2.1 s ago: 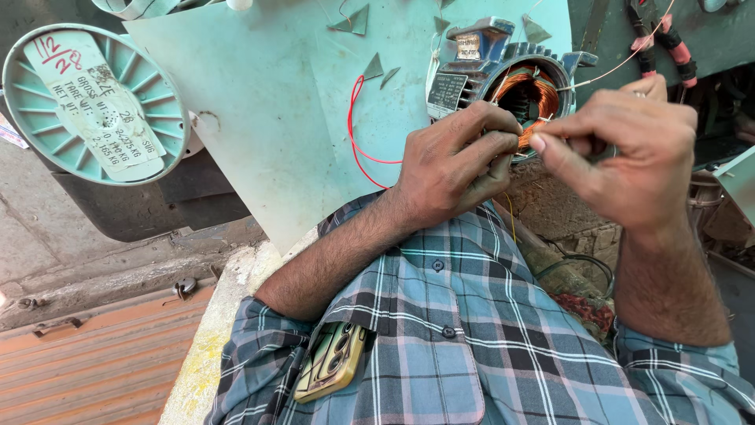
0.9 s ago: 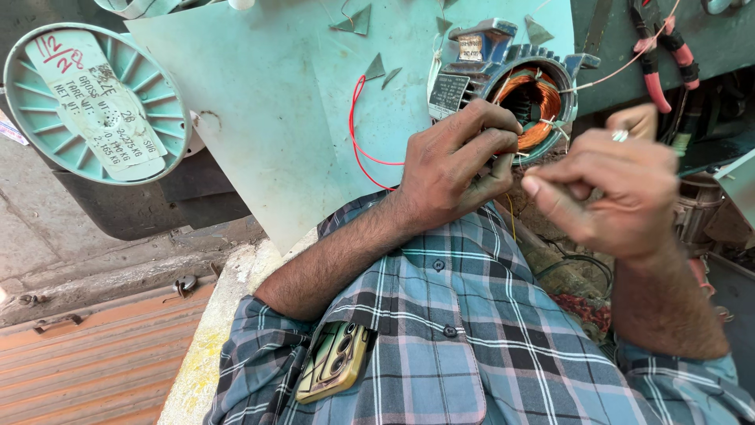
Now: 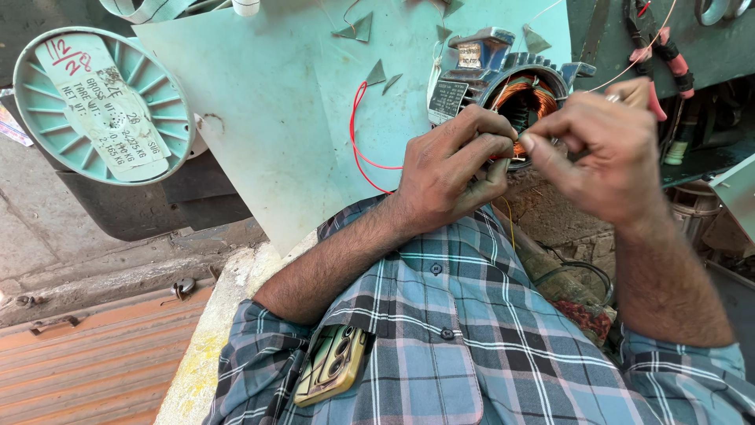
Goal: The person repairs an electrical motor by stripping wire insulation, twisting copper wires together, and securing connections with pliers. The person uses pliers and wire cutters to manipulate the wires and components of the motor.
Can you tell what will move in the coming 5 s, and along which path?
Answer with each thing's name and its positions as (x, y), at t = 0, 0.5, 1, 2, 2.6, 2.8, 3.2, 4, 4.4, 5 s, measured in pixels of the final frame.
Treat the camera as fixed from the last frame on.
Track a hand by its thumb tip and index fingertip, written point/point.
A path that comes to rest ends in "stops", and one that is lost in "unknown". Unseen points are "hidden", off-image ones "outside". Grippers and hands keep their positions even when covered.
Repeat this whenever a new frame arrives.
right hand: (528, 139)/(539, 142) (538, 142)/(553, 144) (538, 165)/(550, 165) (521, 162)/(528, 167) (526, 162)/(519, 149) (514, 157)/(530, 150) (531, 156)/(557, 131) (524, 157)/(532, 142) (515, 151)/(528, 143) (532, 151)/(524, 143)

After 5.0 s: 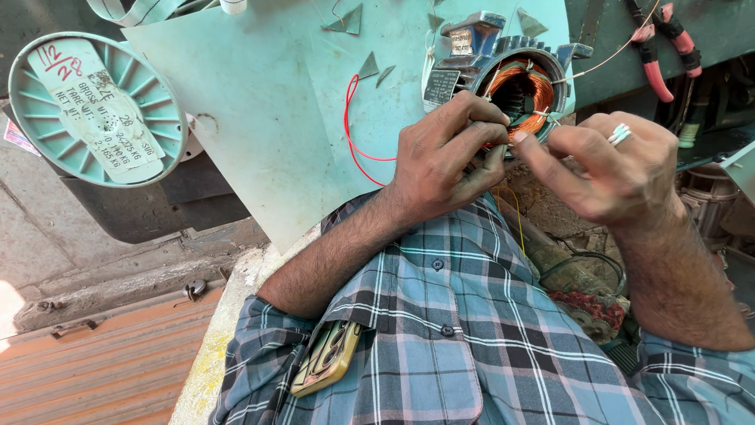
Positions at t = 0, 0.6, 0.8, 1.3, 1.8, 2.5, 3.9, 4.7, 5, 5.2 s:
right hand: (530, 142)/(522, 135) (522, 156)/(534, 130) (533, 153)/(539, 134) (531, 134)/(519, 127) (523, 139)/(518, 129) (529, 160)/(534, 135) (538, 143)/(549, 127) (519, 152)/(540, 128) (515, 148)/(518, 144) (539, 166)/(550, 149)

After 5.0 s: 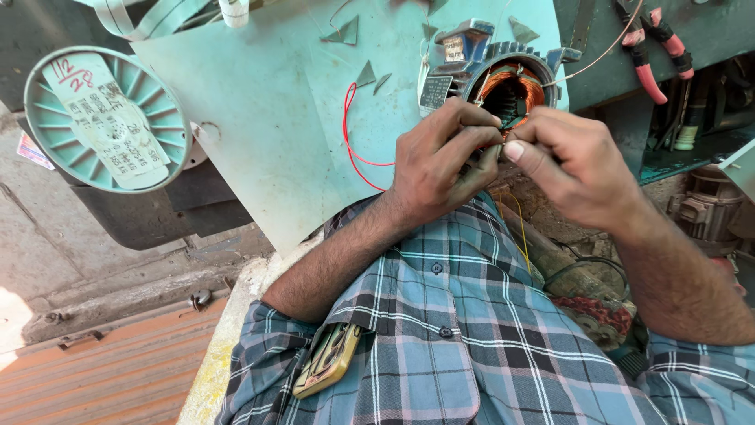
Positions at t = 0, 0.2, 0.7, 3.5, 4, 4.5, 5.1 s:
pink and black handled pliers: (645, 27) (645, 27) (645, 27) outside hidden hidden (590, 130)
red lead wire: (348, 144) (351, 151) (361, 163) (419, 136) stops
left hand: (492, 149)/(493, 134) (494, 153)/(493, 137) (489, 155)/(494, 148) (413, 167)/(402, 154) (430, 173)/(424, 159) (600, 152)/(588, 93) (519, 174)/(515, 140)
right hand: (508, 151)/(512, 147) (531, 167)/(541, 150) (552, 406)/(606, 415) outside unknown

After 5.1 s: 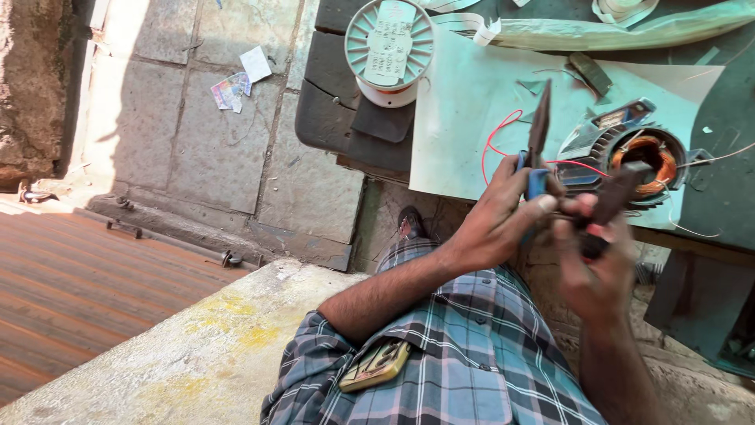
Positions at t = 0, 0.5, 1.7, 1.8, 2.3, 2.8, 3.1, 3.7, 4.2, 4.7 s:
pink and black handled pliers: (609, 207) (700, 294) (607, 208) (605, 209) (594, 209) (593, 211) (578, 223) (613, 207) (614, 195) (592, 234)
blue handled needle-nose pliers: (536, 159) (490, 225) (499, 211) stops
red lead wire: (491, 146) (491, 146) (448, 128) stops
left hand: (547, 206)/(552, 185) (492, 258)/(495, 246) (496, 236)/(494, 236) (496, 236)/(495, 236) (497, 235)/(496, 234) (495, 236)/(494, 234) (489, 234)/(490, 234) (494, 235)/(495, 238) (495, 233)/(494, 240) (486, 234)/(488, 238)
right hand: (562, 224)/(579, 208) (647, 288)/(662, 285) (618, 220)/(646, 198) (613, 220)/(644, 197) (623, 217)/(635, 200) (629, 232)/(631, 206) (590, 248)/(587, 242) (626, 228)/(639, 194) (618, 211)/(651, 169) (595, 247)/(582, 250)

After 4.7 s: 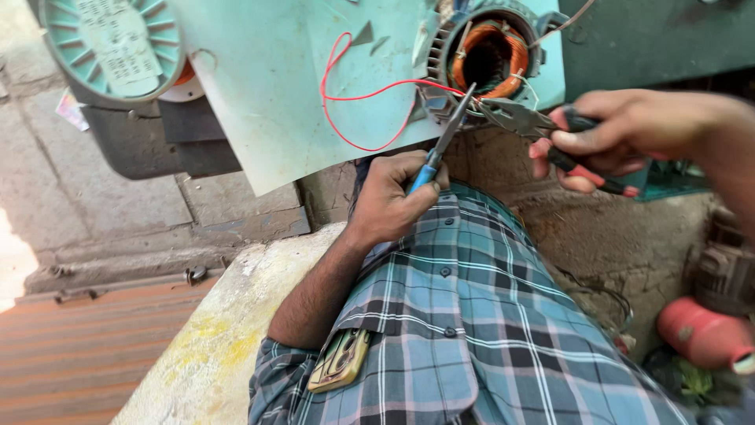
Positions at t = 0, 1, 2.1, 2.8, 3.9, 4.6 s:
pink and black handled pliers: (549, 132) (703, 105) (544, 174) (540, 138) (538, 147) (562, 129)
blue handled needle-nose pliers: (435, 156) (438, 166) (442, 171) (442, 170) (443, 167) (446, 163)
right hand: (555, 148)/(546, 152) (680, 160)/(694, 84) (559, 198)/(520, 180) (567, 164)/(563, 133) (542, 174)/(534, 156) (565, 151)/(552, 103)

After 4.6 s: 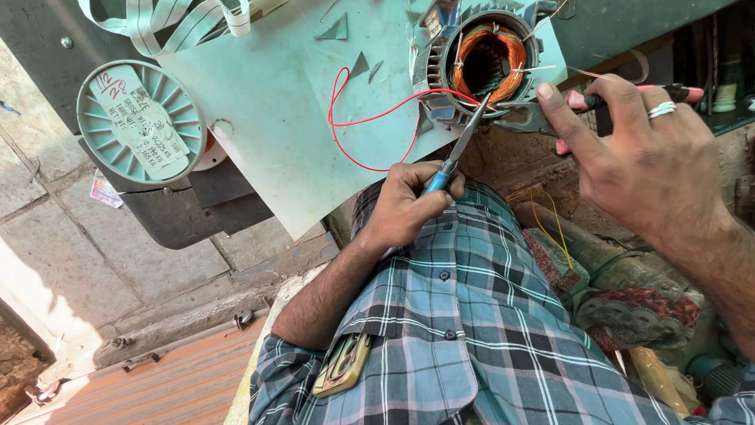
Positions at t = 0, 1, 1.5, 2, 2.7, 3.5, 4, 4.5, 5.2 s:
pink and black handled pliers: (560, 114) (612, 156) (553, 161) (532, 134) (524, 151) (557, 177) (607, 92) (658, 6) hidden
blue handled needle-nose pliers: (449, 165) (372, 198) (275, 76) stops
red lead wire: (337, 124) (357, 136) (357, 136) (326, 156) (324, 153) (319, 154) (347, 124) (347, 124) (348, 143)
left hand: (443, 201)/(452, 200) (377, 217)/(386, 201) (459, 151)/(460, 110) (458, 139)/(464, 119) (457, 149)/(466, 135) (455, 152)/(459, 134) (480, 247)/(495, 198) (506, 268)/(521, 209) (485, 140)/(490, 117)
right hand: (568, 135)/(545, 91) (610, 188)/(576, 166) (541, 180)/(546, 141) (540, 147)/(541, 97) (536, 190)/(541, 143) (578, 201)/(547, 175) outside (560, 16)/(581, 6) (537, 164)/(556, 144)

